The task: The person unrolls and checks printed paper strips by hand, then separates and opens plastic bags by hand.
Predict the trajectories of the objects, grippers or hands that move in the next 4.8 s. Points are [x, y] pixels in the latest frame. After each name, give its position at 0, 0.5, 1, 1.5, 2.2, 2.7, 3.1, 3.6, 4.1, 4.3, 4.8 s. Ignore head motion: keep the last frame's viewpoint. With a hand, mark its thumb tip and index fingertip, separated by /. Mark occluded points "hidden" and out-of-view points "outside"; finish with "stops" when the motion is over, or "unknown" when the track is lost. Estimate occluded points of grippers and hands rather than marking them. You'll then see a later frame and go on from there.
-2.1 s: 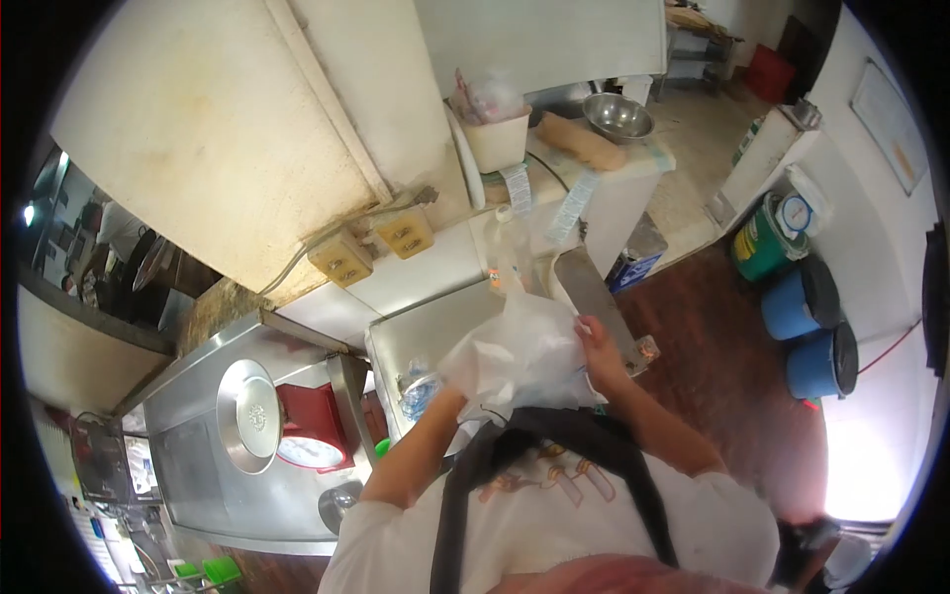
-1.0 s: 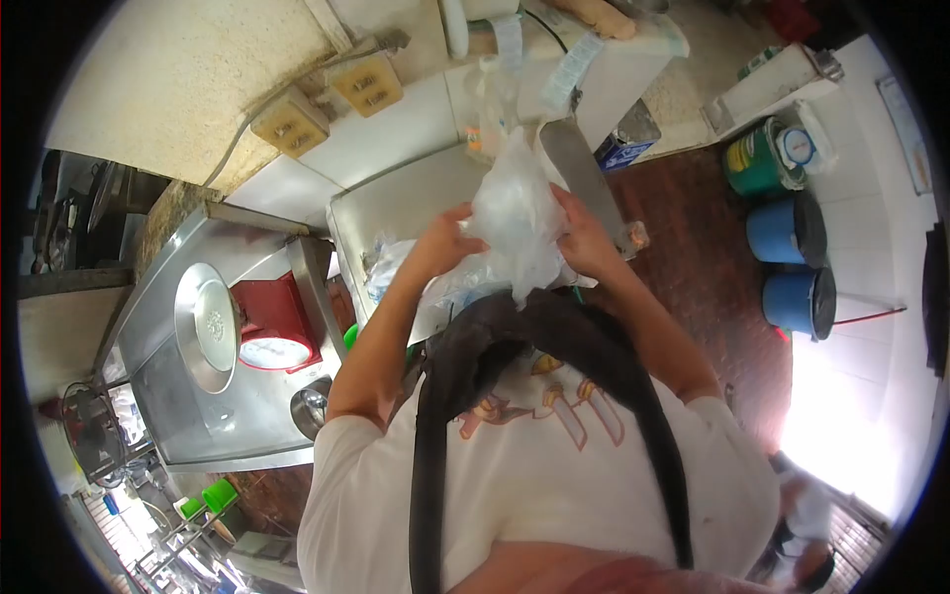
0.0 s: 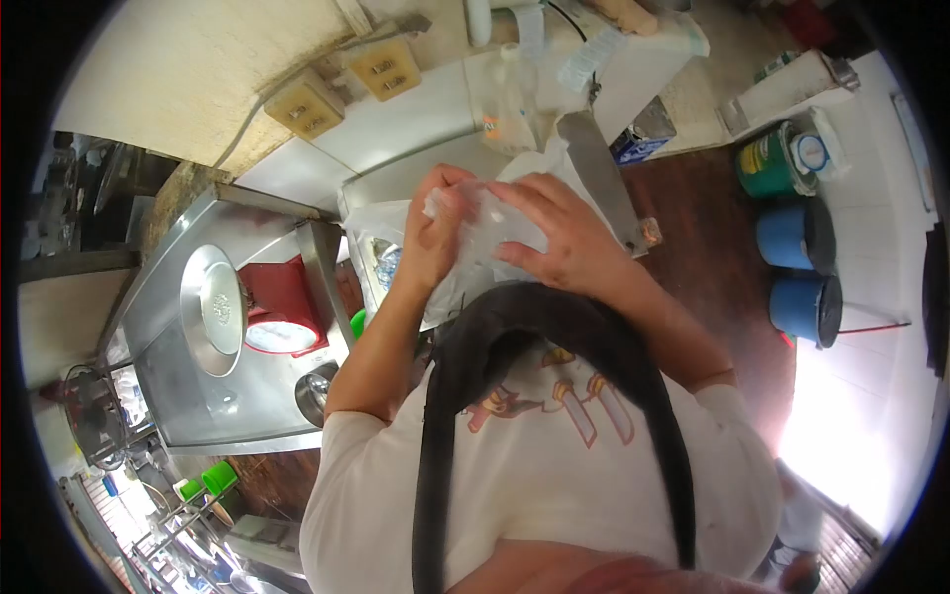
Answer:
bunch of clear plastic bags: [438, 245] [389, 252] [395, 253] [421, 253] [424, 263] [477, 271] [441, 255] [438, 252] [435, 232] [430, 238] [436, 223]
clear plastic bag: hidden [504, 236] [519, 230] [519, 239] [501, 205] [537, 210] [524, 190] [540, 199] [534, 190] [535, 200] [537, 178]
left hand: [469, 194]/[471, 193] [488, 231]/[481, 218] [490, 234]/[483, 221] [521, 207]/[523, 178] [479, 206]/[482, 184] [504, 226]/[503, 216] [522, 217]/[503, 171] [497, 236]/[502, 198] [534, 236]/[510, 185] [530, 243]/[510, 195] [481, 209]/[463, 145]
right hand: [504, 246]/[498, 192] [519, 234]/[533, 210] [539, 215]/[543, 202] [549, 198]/[536, 176] [592, 184]/[580, 151] [573, 199]/[574, 174] [563, 206]/[567, 151] [572, 201]/[583, 155] [526, 235]/[560, 162] [535, 250]/[565, 184] [492, 245]/[491, 197]

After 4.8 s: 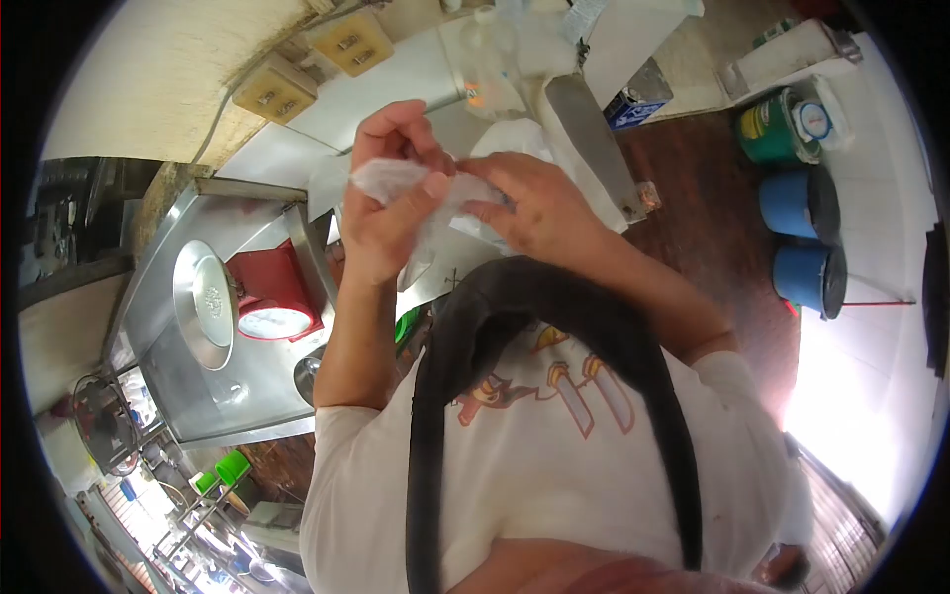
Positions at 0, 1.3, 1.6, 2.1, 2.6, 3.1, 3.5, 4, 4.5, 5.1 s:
bunch of clear plastic bags: [401, 200] [406, 243] [429, 289] [434, 254] [387, 236] [450, 242] [421, 217] [442, 198] [426, 202] [408, 214]
clear plastic bag: [460, 200] [470, 204] [558, 185] [504, 198] [489, 196] [520, 173] [509, 158] [519, 134] hidden hidden
clear plastic bag: hidden hidden hidden hidden hidden hidden hidden [502, 236] [506, 201] [481, 197]
left hand: [443, 181]/[421, 114] [494, 180]/[493, 169] [453, 226]/[461, 215] [468, 183]/[485, 179] [460, 209]/[453, 185] [479, 202]/[460, 160] [501, 203]/[484, 172] [476, 193]/[462, 127] [455, 156]/[457, 154] [484, 162]/[491, 140]
right hand: [466, 218]/[462, 167] [503, 157]/[491, 122] [653, 128]/[611, 89] [559, 163]/[560, 163] [564, 173]/[554, 119] [561, 178]/[572, 114] [513, 198]/[544, 127] [490, 218]/[483, 162] [519, 176]/[526, 159] [519, 145]/[509, 126]

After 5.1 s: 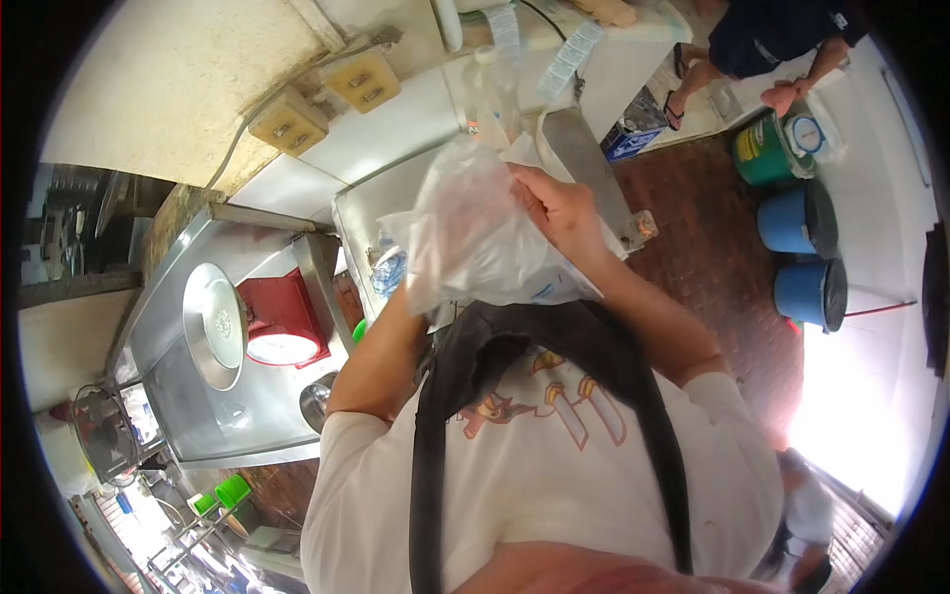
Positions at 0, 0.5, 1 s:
bunch of clear plastic bags: [416, 245] [379, 234] [444, 248]
clear plastic bag: [482, 230] [506, 195] [505, 222]
left hand: [485, 197]/[491, 177] [419, 195]/[442, 172] [491, 218]/[494, 201]
right hand: [516, 182]/[507, 164] [605, 165]/[581, 120] [562, 196]/[559, 190]

